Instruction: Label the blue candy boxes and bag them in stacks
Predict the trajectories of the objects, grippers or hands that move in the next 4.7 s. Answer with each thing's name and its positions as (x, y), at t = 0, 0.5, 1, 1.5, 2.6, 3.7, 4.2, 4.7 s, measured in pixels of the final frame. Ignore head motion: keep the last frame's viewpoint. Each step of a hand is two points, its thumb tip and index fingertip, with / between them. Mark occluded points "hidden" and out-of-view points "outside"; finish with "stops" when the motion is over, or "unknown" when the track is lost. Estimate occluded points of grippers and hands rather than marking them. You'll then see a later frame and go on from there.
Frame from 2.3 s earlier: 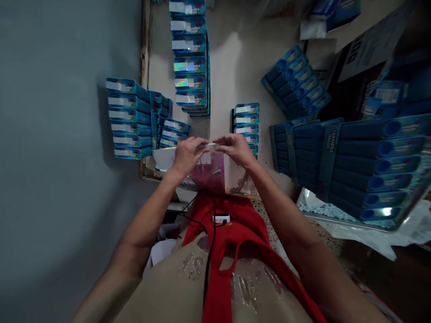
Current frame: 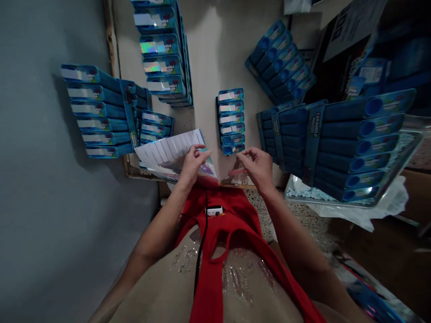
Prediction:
holographic label sheet: (174, 157) (174, 157) (174, 157) (174, 157) (174, 157) (174, 157) (174, 157) (181, 166)
left hand: (212, 151)/(206, 148) (225, 155)/(219, 155) (221, 140)/(217, 143) (223, 138)/(219, 140) (237, 162)/(231, 162) (224, 148)/(220, 152) (209, 146)/(207, 144) (183, 150)/(183, 146)
right hand: (237, 153)/(239, 158) (231, 162)/(235, 166) (237, 139)/(238, 143) (237, 139)/(244, 137) (239, 144)/(246, 152) (237, 146)/(250, 141) unknown

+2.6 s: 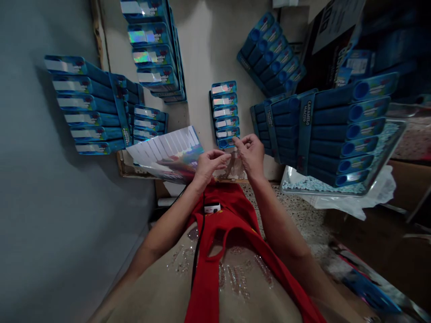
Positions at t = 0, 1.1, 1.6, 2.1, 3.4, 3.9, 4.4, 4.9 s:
holographic label sheet: (168, 153) (168, 153) (168, 153) (176, 162) (173, 171) (171, 171) (170, 175) (179, 167)
stack of blue candy boxes: (225, 115) (225, 115) (223, 116) (221, 117) (197, 16) stops
stack of blue candy boxes: (271, 56) (271, 56) (271, 56) (271, 56) (258, 52) (246, 56) (232, 61) (227, 156)
left hand: (231, 154)/(226, 156) (219, 142)/(215, 147) (203, 141)/(201, 139) (177, 145)/(178, 142) (168, 171)/(168, 166) (170, 172)/(170, 168) (167, 175)/(169, 172) (177, 154)/(178, 157)
right hand: (233, 137)/(240, 145) (231, 140)/(244, 134) unknown

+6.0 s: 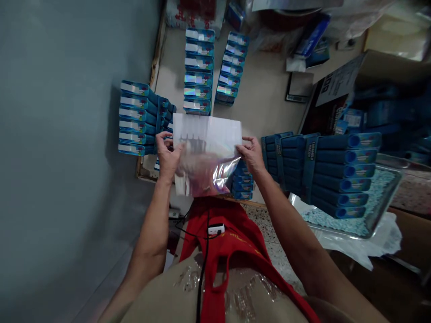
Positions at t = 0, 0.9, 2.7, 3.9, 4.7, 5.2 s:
holographic label sheet: (207, 154) (203, 146) (198, 162) (199, 161) (198, 153) (198, 153)
left hand: (185, 141)/(174, 135) (187, 153)/(181, 145) (167, 151)/(166, 151) (167, 152)/(168, 153) (239, 166)/(233, 168) (237, 152)/(235, 155)
right hand: (235, 145)/(241, 141) (231, 150)/(232, 142) unknown

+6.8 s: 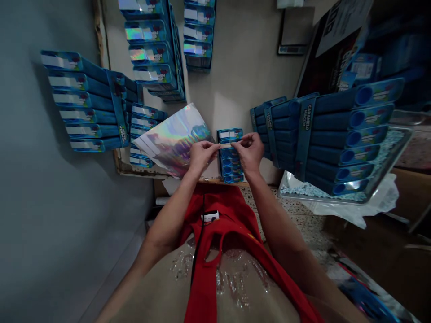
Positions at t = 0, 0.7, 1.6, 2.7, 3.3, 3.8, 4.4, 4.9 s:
holographic label sheet: (173, 140) (180, 145) (183, 150) (177, 142) stops
left hand: (222, 144)/(218, 149) (181, 141)/(178, 134) (147, 144)/(152, 145) (220, 165)/(217, 167) (221, 152)/(219, 155) (219, 154)/(214, 156) (226, 168)/(221, 172) (225, 161)/(220, 165)
right hand: (233, 140)/(243, 139) (241, 145)/(247, 138) (158, 155)/(149, 145) (233, 166)/(233, 169) (235, 151)/(235, 155) (238, 148)/(249, 150) (233, 164)/(244, 159) (235, 159)/(246, 156)

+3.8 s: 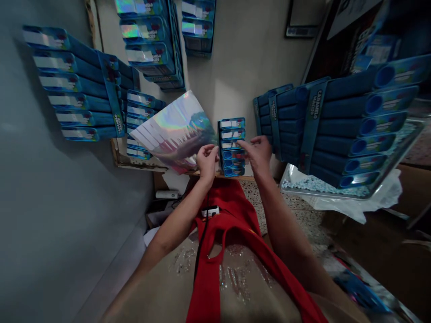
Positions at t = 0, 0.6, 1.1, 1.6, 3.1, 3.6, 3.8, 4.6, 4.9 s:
left hand: (219, 146)/(214, 148) (226, 160)/(220, 165) (225, 154)/(220, 158) (174, 135)/(171, 132) (179, 140)/(192, 147) (201, 159)/(196, 160) (199, 163)/(193, 163) (207, 179)/(200, 177) (207, 181)/(202, 180)
right hand: (239, 140)/(250, 142) (233, 156)/(245, 151) (235, 152)/(247, 148) (243, 153)/(248, 148) (206, 162)/(213, 157) (215, 176)/(221, 161) (212, 184)/(213, 161) (212, 180)/(217, 168) (218, 178)/(220, 179)

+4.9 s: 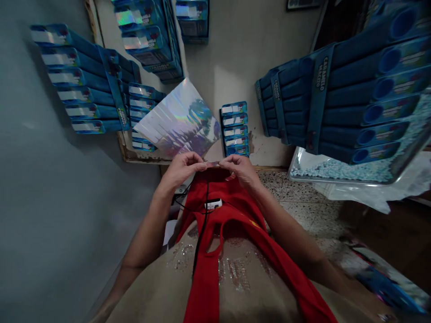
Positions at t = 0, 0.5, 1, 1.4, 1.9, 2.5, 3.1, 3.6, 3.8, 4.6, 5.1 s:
holographic label sheet: (180, 119) (180, 119) (180, 119) (180, 119) (180, 119) (180, 119) (180, 119) (180, 119) (181, 126) (180, 138) (188, 146)
stack of blue candy boxes: (235, 131) (235, 131) (235, 131) (235, 131) (235, 131) (235, 131) (232, 137) (236, 32) outside stops
left hand: (208, 167)/(203, 167) (224, 152)/(224, 154) (225, 151)/(222, 154) (224, 146)/(216, 147) (237, 169)/(233, 172) (227, 162)/(224, 165) unknown
right hand: (219, 164)/(222, 166) (239, 149)/(241, 154) (238, 149)/(239, 153) (239, 146)/(252, 149) (244, 144)/(250, 153) (240, 157)/(245, 158) (243, 157)/(241, 154) (237, 71)/(237, 73) (220, 89)/(222, 87) (176, 118)/(163, 108) (187, 135)/(180, 130)

